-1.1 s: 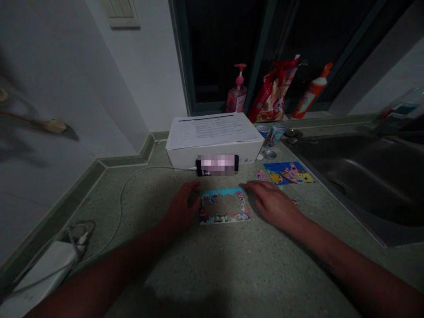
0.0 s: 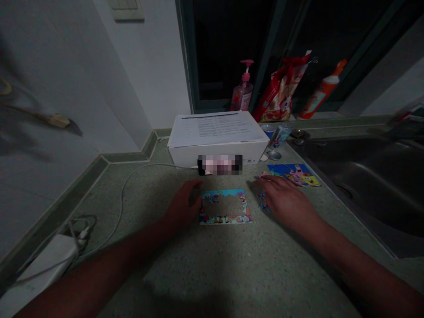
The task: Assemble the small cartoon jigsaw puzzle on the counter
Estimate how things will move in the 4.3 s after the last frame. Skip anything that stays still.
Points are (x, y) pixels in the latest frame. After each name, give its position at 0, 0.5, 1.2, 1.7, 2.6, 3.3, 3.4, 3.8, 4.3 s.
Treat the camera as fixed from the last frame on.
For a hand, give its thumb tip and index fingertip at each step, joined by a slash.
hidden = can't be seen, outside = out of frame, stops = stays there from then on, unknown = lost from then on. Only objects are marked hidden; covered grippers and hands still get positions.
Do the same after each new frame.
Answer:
left hand: (198, 197)/(201, 184) (198, 198)/(202, 184) (198, 199)/(202, 184) (198, 199)/(203, 184) (198, 199)/(202, 185) (198, 199)/(203, 185) (199, 199)/(204, 185) (198, 199)/(204, 185) (201, 202)/(209, 192)
right hand: (268, 191)/(255, 183) (280, 186)/(266, 177) (283, 193)/(274, 197) (269, 208)/(270, 209) (276, 209)/(274, 210) (275, 208)/(277, 211) (274, 208)/(277, 211) (274, 208)/(277, 213) (269, 206)/(267, 208)

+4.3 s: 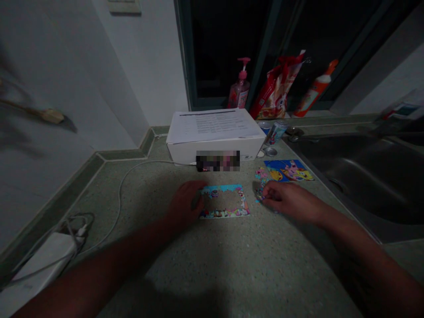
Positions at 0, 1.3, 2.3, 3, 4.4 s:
small blue and purple jigsaw piece: (262, 196) (219, 202) (216, 204) (216, 199) (220, 192)
left hand: (201, 197)/(208, 187) (211, 209)/(216, 207) (213, 209)/(219, 209) (211, 206)/(215, 205) (201, 194)/(207, 187)
right hand: (266, 200)/(264, 202) (222, 207)/(222, 203) (218, 208)/(215, 203) (221, 205)/(215, 199) (225, 196)/(221, 192)

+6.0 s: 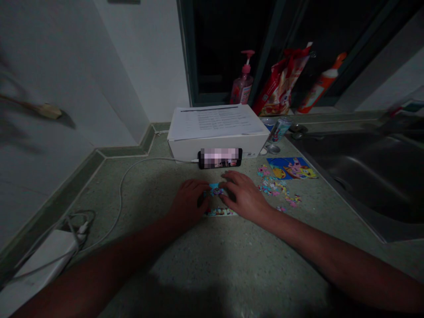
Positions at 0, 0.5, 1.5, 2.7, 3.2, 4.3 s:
left hand: (207, 195)/(214, 192) (206, 195)/(214, 192) (207, 195)/(215, 194) (200, 194)/(212, 184) (199, 195)/(208, 184) (197, 195)/(205, 185)
right hand: (222, 194)/(220, 188) (224, 193)/(219, 190) (226, 194)/(219, 192) (223, 194)/(219, 191) (243, 188)/(234, 183) (254, 191)/(240, 184)

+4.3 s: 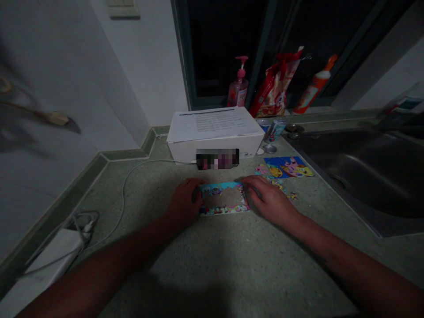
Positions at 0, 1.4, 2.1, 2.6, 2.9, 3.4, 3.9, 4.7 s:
right hand: (250, 189)/(237, 184) (231, 215)/(220, 214) (264, 178)/(255, 178) (292, 185)/(290, 193) (290, 186)/(286, 192) (284, 183)/(281, 187) unknown

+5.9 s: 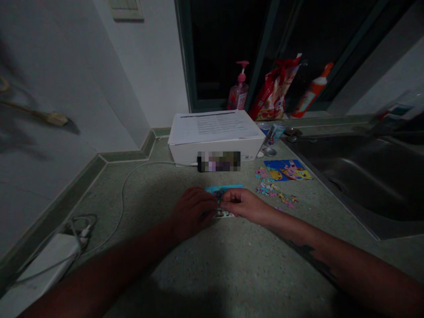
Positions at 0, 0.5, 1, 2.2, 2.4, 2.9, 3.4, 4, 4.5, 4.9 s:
small light blue patterned jigsaw piece: (219, 201) (218, 200) (217, 200) (217, 193) (217, 192) (211, 190) stops
left hand: (214, 208)/(220, 211) (213, 208)/(219, 212) (212, 204)/(217, 207) (202, 195)/(207, 193) (196, 193)/(202, 187) (193, 197)/(202, 184) (194, 198)/(203, 185) (195, 198)/(204, 186) (197, 197)/(207, 190) (197, 197)/(207, 192)
right hand: (217, 207)/(227, 208) (216, 208)/(226, 208) (218, 203)/(221, 202) (223, 196)/(218, 192) (222, 195)/(219, 191) (216, 194)/(211, 190) (213, 196)/(208, 194) (210, 197)/(204, 193) (211, 197)/(205, 193) (217, 192)/(210, 191)

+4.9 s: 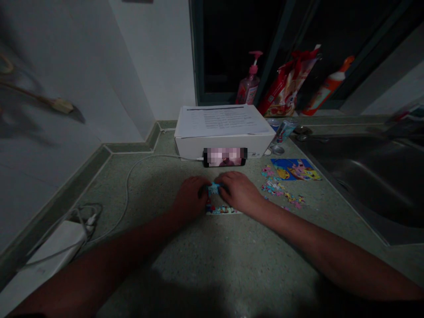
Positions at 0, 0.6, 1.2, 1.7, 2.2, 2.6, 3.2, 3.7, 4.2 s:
left hand: (201, 192)/(211, 187) (209, 192)/(214, 195) (208, 191)/(213, 195) (202, 192)/(212, 193) (200, 191)/(210, 187) (200, 191)/(212, 190) (200, 191)/(211, 189) (199, 191)/(208, 184) (198, 191)/(208, 184)
right hand: (221, 188)/(214, 187) (221, 190)/(214, 188) (220, 190)/(217, 192) (217, 191)/(215, 194) (217, 193)/(213, 194) (214, 193)/(212, 195) (216, 191)/(213, 194) (240, 185)/(232, 183) (253, 187)/(242, 181)

